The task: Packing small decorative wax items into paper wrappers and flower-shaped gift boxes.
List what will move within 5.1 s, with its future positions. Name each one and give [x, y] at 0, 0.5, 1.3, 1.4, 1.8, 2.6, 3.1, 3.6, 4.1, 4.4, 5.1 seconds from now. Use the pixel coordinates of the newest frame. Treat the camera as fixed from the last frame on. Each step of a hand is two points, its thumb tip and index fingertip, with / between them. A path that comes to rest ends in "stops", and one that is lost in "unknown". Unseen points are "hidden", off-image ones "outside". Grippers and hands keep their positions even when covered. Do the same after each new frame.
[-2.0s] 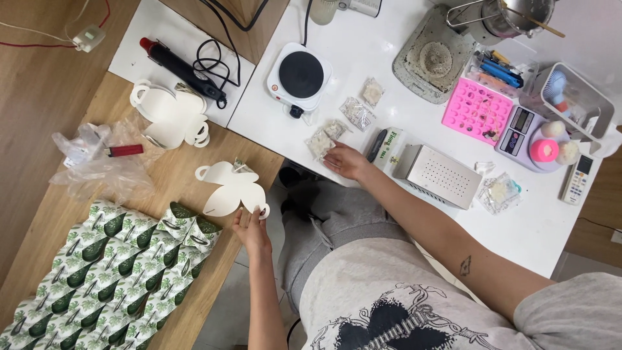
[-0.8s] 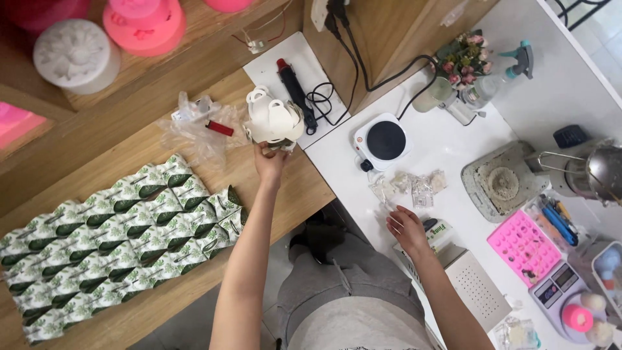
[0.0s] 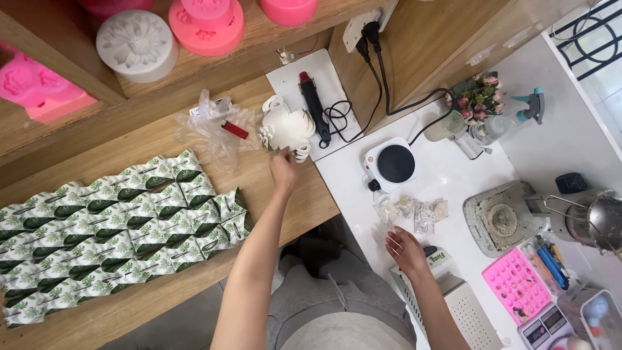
white flower-shaped paper box blank: [289, 129] [293, 140] [291, 144] [289, 145] [291, 146] [282, 137] stops
leaf-patterned petal gift box: [238, 227] [238, 227] [238, 227] [238, 227] [238, 227] [240, 231] [266, 234] [287, 222] [290, 218] [293, 218] [299, 216]
left hand: [290, 153]/[286, 146] [307, 155]/[296, 130] [318, 175]/[307, 134] [314, 175]/[306, 135] [319, 172]/[304, 134] [252, 220]/[229, 223] [274, 241]/[263, 232] [271, 226]/[264, 233] [283, 217]/[285, 218] [286, 214]/[286, 216] [291, 214]/[289, 216]
right hand: [399, 232]/[395, 228] [383, 231]/[379, 227] [316, 171]/[316, 147] [310, 159]/[311, 135] [322, 159]/[326, 134] [345, 257]/[341, 247] [313, 244]/[309, 235] [298, 227]/[298, 213] [299, 220]/[291, 213] [300, 221]/[292, 213] [307, 217]/[297, 214]

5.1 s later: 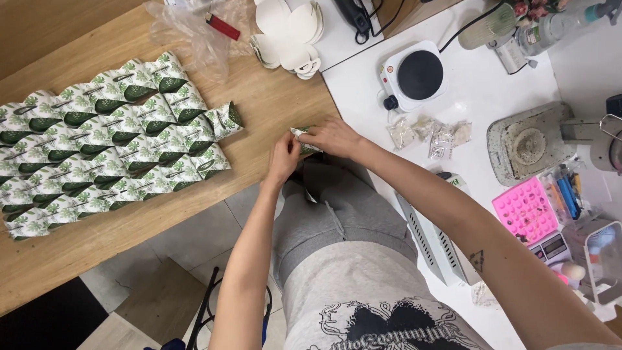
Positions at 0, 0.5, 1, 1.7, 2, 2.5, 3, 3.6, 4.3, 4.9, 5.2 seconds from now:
leaf-patterned petal gift box: [305, 141] [308, 138] [299, 134] [297, 135] [301, 129] [297, 127] [304, 121] stops
left hand: [296, 139]/[294, 141] [300, 138]/[296, 141] [298, 130]/[293, 130] [309, 136]/[282, 109] [302, 148]/[292, 108] [307, 143]/[303, 132] [304, 117]/[302, 118] [308, 123]/[305, 131] [306, 123]/[302, 130] [296, 113]/[293, 109] [294, 133]/[292, 116]
right hand: [314, 142]/[303, 138] [317, 140]/[308, 136] [311, 143]/[308, 115] [317, 154]/[319, 155] [317, 128]/[299, 108] [316, 126]/[304, 116] [326, 126]/[315, 116] [320, 128]/[316, 120] [331, 131]/[323, 126] [322, 128]/[322, 120] [327, 139]/[324, 126]

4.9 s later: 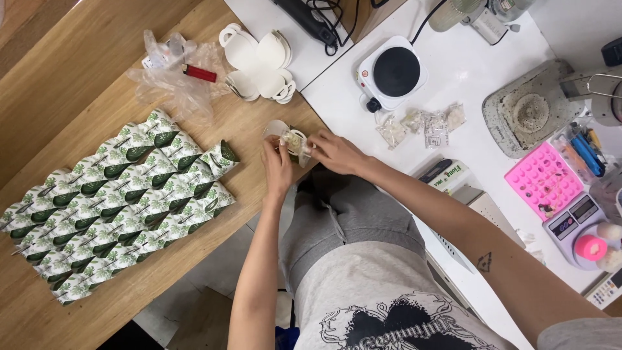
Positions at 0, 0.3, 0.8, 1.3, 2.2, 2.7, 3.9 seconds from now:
leaf-patterned petal gift box: [291, 144] [292, 148] [296, 147] [294, 145] [315, 156] [319, 151] [251, 69]
pale yellow wax flower in clear wrapper: [293, 142] [293, 142] [293, 142] [295, 150] [442, 97] [434, 99] [434, 99]
left hand: [282, 143]/[278, 139] [285, 160]/[280, 145] [300, 173]/[273, 143] [316, 174]/[273, 147] [321, 184]/[274, 156] [304, 174]/[290, 163] [285, 93]/[260, 94]
right hand: [309, 151]/[309, 142] [317, 160]/[311, 148] [309, 159]/[317, 120] [297, 157]/[304, 139] [444, 98]/[454, 95] [465, 95]/[478, 87] [407, 158]/[410, 150]

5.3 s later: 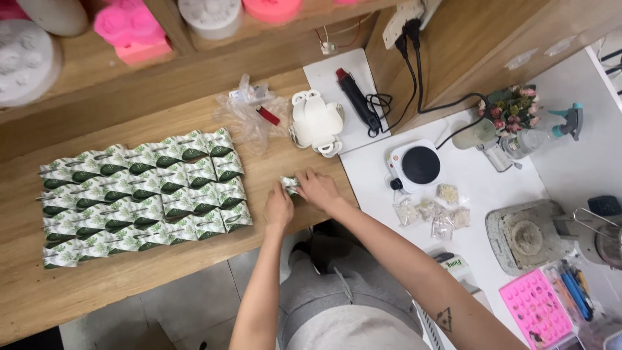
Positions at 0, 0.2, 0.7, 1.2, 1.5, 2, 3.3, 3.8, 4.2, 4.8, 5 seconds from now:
leaf-patterned petal gift box: [291, 186] [299, 191] [315, 192] [318, 194] [317, 195] [318, 191] [328, 174] [322, 179] stops
left hand: [285, 187]/[280, 185] [292, 187]/[289, 187] [309, 186]/[309, 186] [314, 192]/[313, 192] [309, 192]/[307, 196] [310, 184]/[306, 179] [330, 193]/[325, 177] [316, 180]/[312, 172] [320, 178]/[318, 178] stops
right hand: [296, 187]/[300, 176] [304, 193]/[296, 186] [319, 195]/[321, 191] [325, 197]/[319, 189] [330, 199]/[320, 193] [327, 195]/[332, 183] [344, 178]/[339, 163] [336, 184]/[333, 176] [334, 184]/[332, 177] [339, 189]/[332, 182] [338, 190]/[333, 182]

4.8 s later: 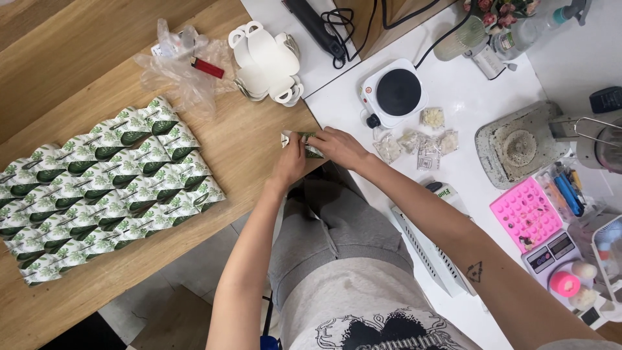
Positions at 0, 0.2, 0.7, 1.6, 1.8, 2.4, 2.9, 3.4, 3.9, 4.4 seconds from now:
leaf-patterned petal gift box: [302, 144] [302, 144] [303, 146] [303, 151] [299, 149] [296, 160] [297, 152] [299, 152] [301, 158] [304, 162]
pale green wax flower in clear wrapper: hidden hidden hidden hidden [300, 155] [300, 155] [296, 159] [303, 163] [355, 139] [590, 128]
left hand: [302, 139]/[298, 138] [304, 141]/[300, 141] [305, 142]/[302, 145] [285, 137]/[283, 139] [278, 142]/[276, 142] [305, 181]/[287, 139] [308, 178]/[289, 135] [308, 178]/[291, 135] [308, 183]/[292, 137] [310, 189]/[294, 142]
right hand: [322, 148]/[313, 142] [321, 149]/[314, 142] [319, 149]/[310, 142] [311, 167]/[307, 138] [316, 158]/[314, 135] [320, 154]/[307, 140] [292, 163]/[298, 153] [297, 167]/[302, 152] [349, 146]/[346, 125] [494, 153]/[532, 132]

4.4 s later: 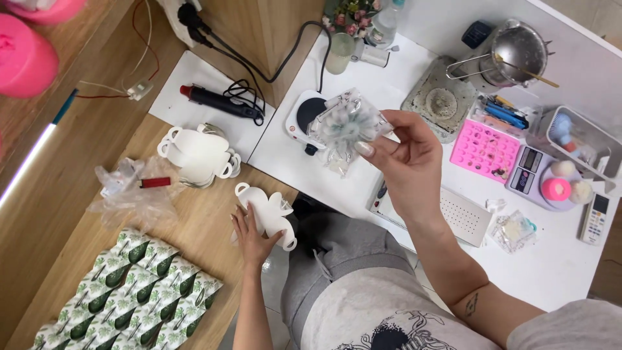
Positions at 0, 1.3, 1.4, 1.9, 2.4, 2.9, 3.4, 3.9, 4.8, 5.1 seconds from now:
leaf-patterned petal gift box: [265, 215] [265, 220] [268, 224] [274, 228] [199, 164] [196, 154] [205, 153] [184, 158] [183, 163] [183, 163]
pale green wax flower in clear wrapper: [348, 130] [348, 182] [359, 174] stops
left hand: [283, 234]/[247, 204] [282, 234]/[246, 210] [281, 235]/[251, 212] [266, 227]/[252, 217] [210, 168]/[184, 171] [198, 165]/[165, 166] [201, 157]/[190, 142] [222, 151]/[180, 140] [190, 270]/[179, 284] [200, 285]/[181, 307]
right hand: [366, 147]/[380, 118] [349, 189]/[347, 190] [350, 186]/[348, 187] [358, 190]/[356, 192] [356, 193]/[354, 195] [370, 190]/[365, 189] [364, 188]/[362, 191] [363, 182]/[359, 183] [316, 189]/[312, 191] [260, 230]/[262, 229]

